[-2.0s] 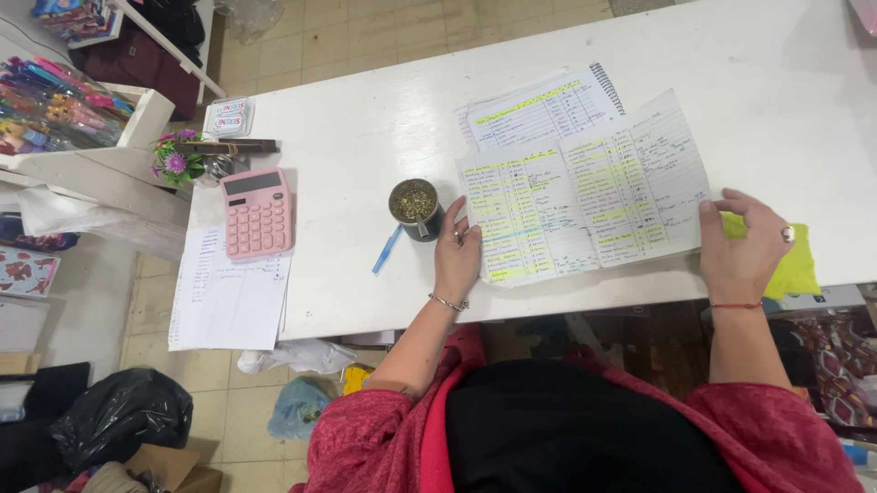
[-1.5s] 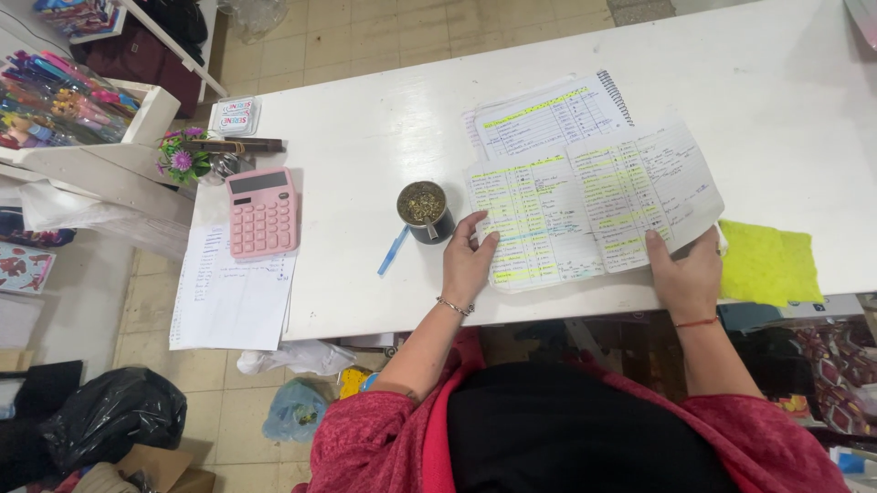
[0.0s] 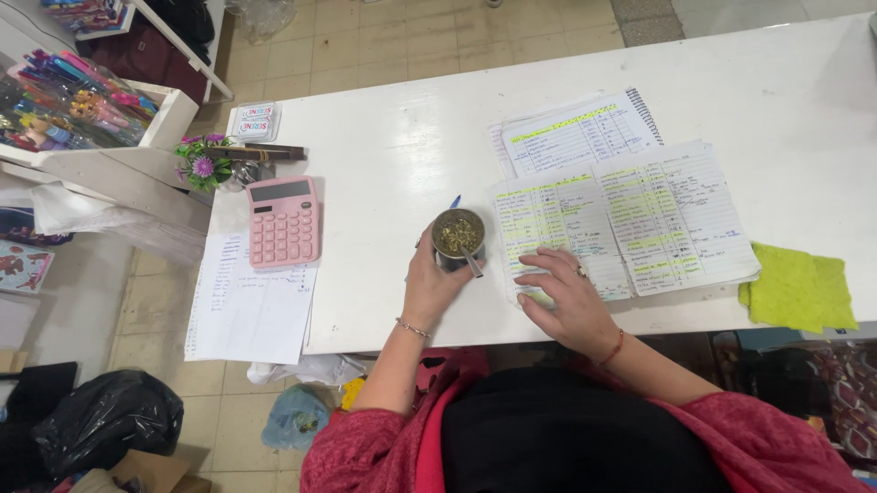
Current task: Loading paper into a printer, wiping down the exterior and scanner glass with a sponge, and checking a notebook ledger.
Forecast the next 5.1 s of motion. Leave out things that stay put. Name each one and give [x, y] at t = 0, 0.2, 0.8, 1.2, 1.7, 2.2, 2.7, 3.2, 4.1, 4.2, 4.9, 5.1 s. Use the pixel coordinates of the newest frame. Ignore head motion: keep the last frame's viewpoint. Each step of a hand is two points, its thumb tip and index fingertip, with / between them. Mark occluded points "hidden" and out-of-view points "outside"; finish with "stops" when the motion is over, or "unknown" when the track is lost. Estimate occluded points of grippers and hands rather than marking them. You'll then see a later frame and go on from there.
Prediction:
mate cup with metal straw: [458, 238] [476, 259] [501, 307] [523, 338] [562, 396] [573, 406] [580, 410] [584, 410] [506, 294] [496, 290] [460, 272] [460, 272]
left hand: [487, 263]/[442, 217] [508, 290]/[462, 234] [528, 355]/[482, 276] [520, 393]/[505, 294] [542, 440]/[526, 331] [543, 457]/[533, 341] [546, 459]/[536, 348] [551, 457]/[538, 350] [521, 344]/[489, 268] [512, 334]/[480, 267] [485, 299]/[444, 257] [486, 298]/[444, 257]
right hand: [519, 298]/[515, 283] [513, 315]/[516, 270] [510, 359]/[510, 285] [529, 397]/[521, 312] [558, 408]/[565, 347] [566, 422]/[572, 358] [576, 419]/[587, 362] [576, 422]/[589, 363] [502, 342]/[516, 271] [499, 335]/[508, 270] [565, 262]/[549, 237] [565, 263]/[554, 239]

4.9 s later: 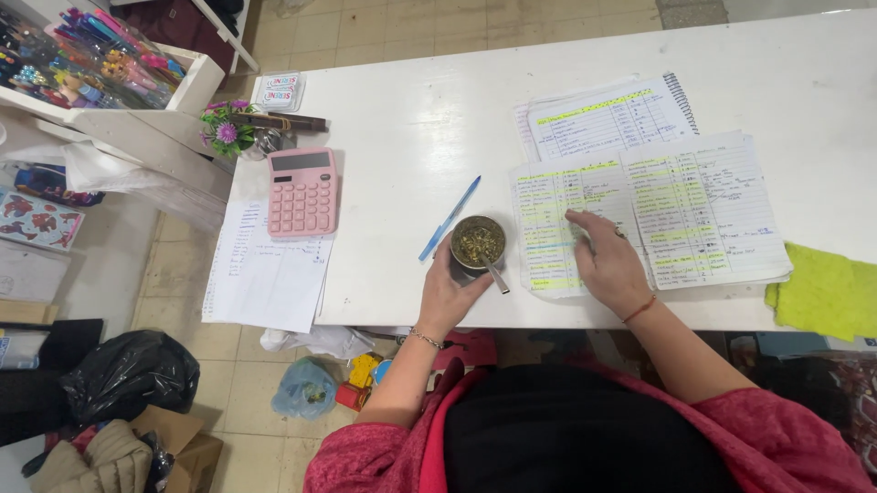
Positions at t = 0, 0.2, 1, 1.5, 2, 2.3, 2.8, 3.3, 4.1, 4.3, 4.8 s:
mate cup with metal straw: [477, 246] [477, 246] [476, 243] [477, 241] [477, 241] [477, 242] [517, 259] [530, 263] [486, 254] stops
left hand: [501, 274]/[462, 231] [501, 274]/[462, 230] [501, 271]/[460, 228] [502, 270]/[460, 226] [503, 270]/[462, 226] [503, 271]/[462, 226] [535, 293]/[506, 240] [546, 298]/[518, 243] [515, 283]/[472, 236] [511, 281]/[469, 236] [504, 288]/[460, 236]
right hand: [585, 242]/[570, 216] [585, 244]/[576, 220] [582, 243]/[573, 224] [574, 245]/[574, 225] [572, 244]/[572, 228] [581, 249]/[586, 232] [690, 261]/[741, 233] [690, 266]/[763, 225] [594, 290]/[589, 282] [592, 289]/[593, 284] [568, 307]/[571, 303]

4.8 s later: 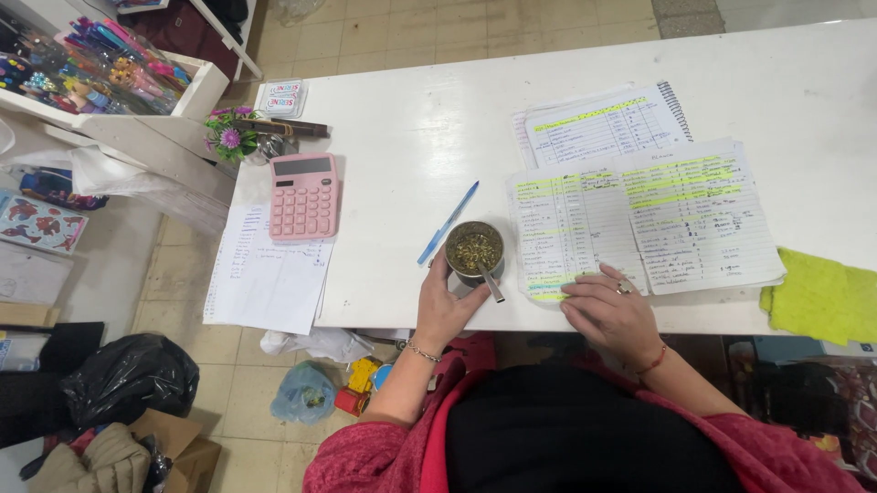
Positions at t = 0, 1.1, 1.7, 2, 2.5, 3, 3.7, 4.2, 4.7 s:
right hand: [561, 306]/[564, 302] [622, 244]/[601, 237] [612, 258]/[596, 250] [608, 261]/[593, 255] stops

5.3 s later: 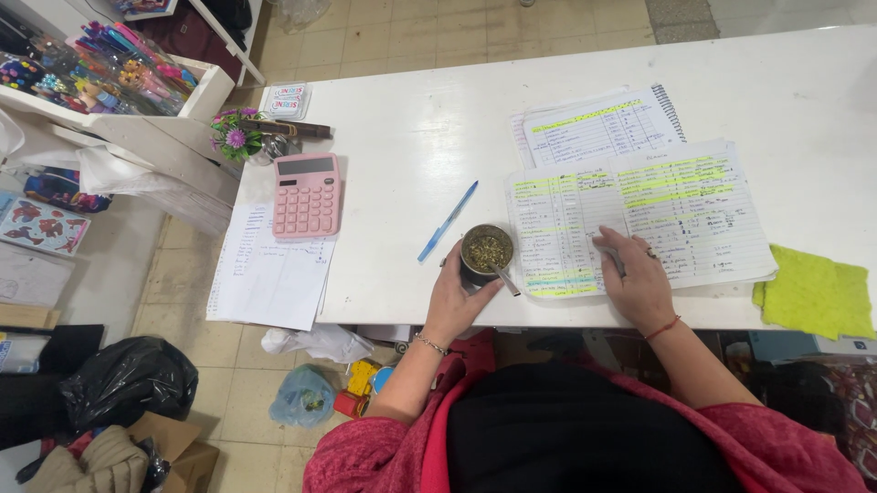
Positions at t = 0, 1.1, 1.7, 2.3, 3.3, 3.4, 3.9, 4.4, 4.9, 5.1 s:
mate cup with metal straw: [485, 253] [485, 254] [485, 255] [482, 256] [526, 255] [524, 253] [523, 251] [527, 252] [517, 249] [509, 249]
left hand: [507, 282]/[469, 237] [505, 285]/[469, 239] [505, 286]/[469, 240] [505, 288]/[468, 242] [556, 286]/[510, 240] [555, 285]/[507, 239] [554, 282]/[508, 238] [557, 283]/[511, 239] [552, 280]/[502, 238] [540, 280]/[493, 237]
right hand: [607, 258]/[599, 236] [595, 287]/[583, 278] [600, 297]/[582, 278] [599, 303]/[578, 277] [650, 298]/[636, 281] [665, 287]/[657, 275] [699, 270]/[750, 228] [696, 270]/[747, 228] [649, 283]/[657, 245] [606, 305]/[601, 271]

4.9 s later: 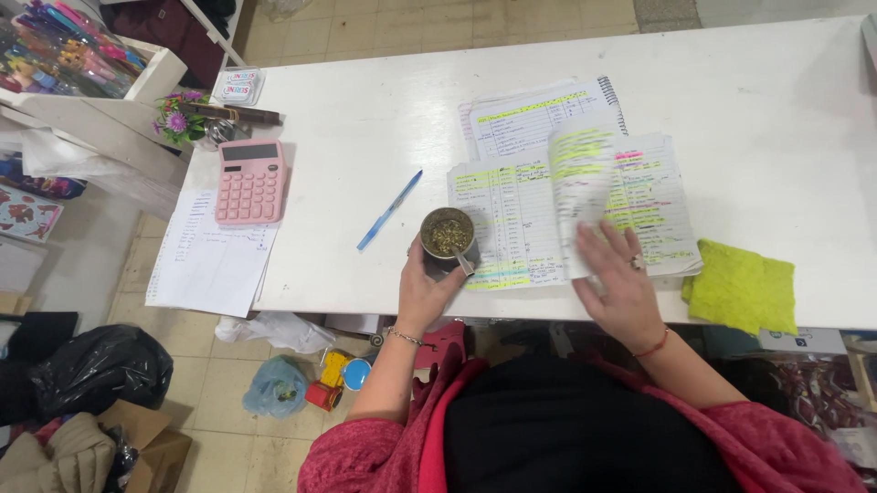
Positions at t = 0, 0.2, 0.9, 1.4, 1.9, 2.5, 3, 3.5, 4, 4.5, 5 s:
mate cup with metal straw: [447, 238] [439, 238] [402, 253] [395, 285] [394, 346] [382, 375] [387, 377] [390, 367] [386, 278] [396, 254] [397, 250]
left hand: [478, 269]/[434, 227] [466, 269]/[425, 226] [418, 291]/[387, 234] [385, 338]/[372, 257] [339, 385]/[342, 296] [318, 407]/[324, 313] [310, 402]/[333, 312] [318, 395]/[333, 306] [352, 314]/[349, 249] [398, 289]/[386, 232] [404, 284]/[389, 231]
right hand: [571, 274]/[572, 235] [528, 295]/[518, 261] [434, 310]/[442, 249] [391, 338]/[405, 276] [403, 385]/[406, 308] [404, 372]/[408, 322] [417, 377]/[411, 331] [411, 367]/[413, 320] [388, 335]/[401, 265] [411, 287]/[413, 239] [472, 233]/[489, 215]

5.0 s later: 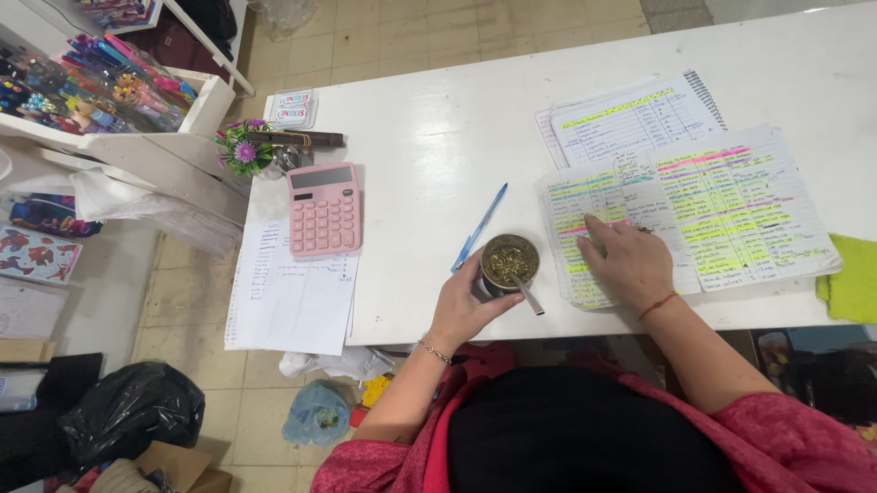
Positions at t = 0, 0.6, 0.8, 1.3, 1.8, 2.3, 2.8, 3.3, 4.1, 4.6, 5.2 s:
right hand: [580, 241]/[589, 220] [584, 241]/[581, 223] [584, 239]/[583, 224] [585, 240]/[597, 220] [588, 240]/[583, 222] [590, 240]/[584, 222] [589, 237]/[591, 221] [590, 240]/[597, 222] [599, 241]/[613, 219] [601, 244]/[595, 219] [600, 246]/[598, 221]

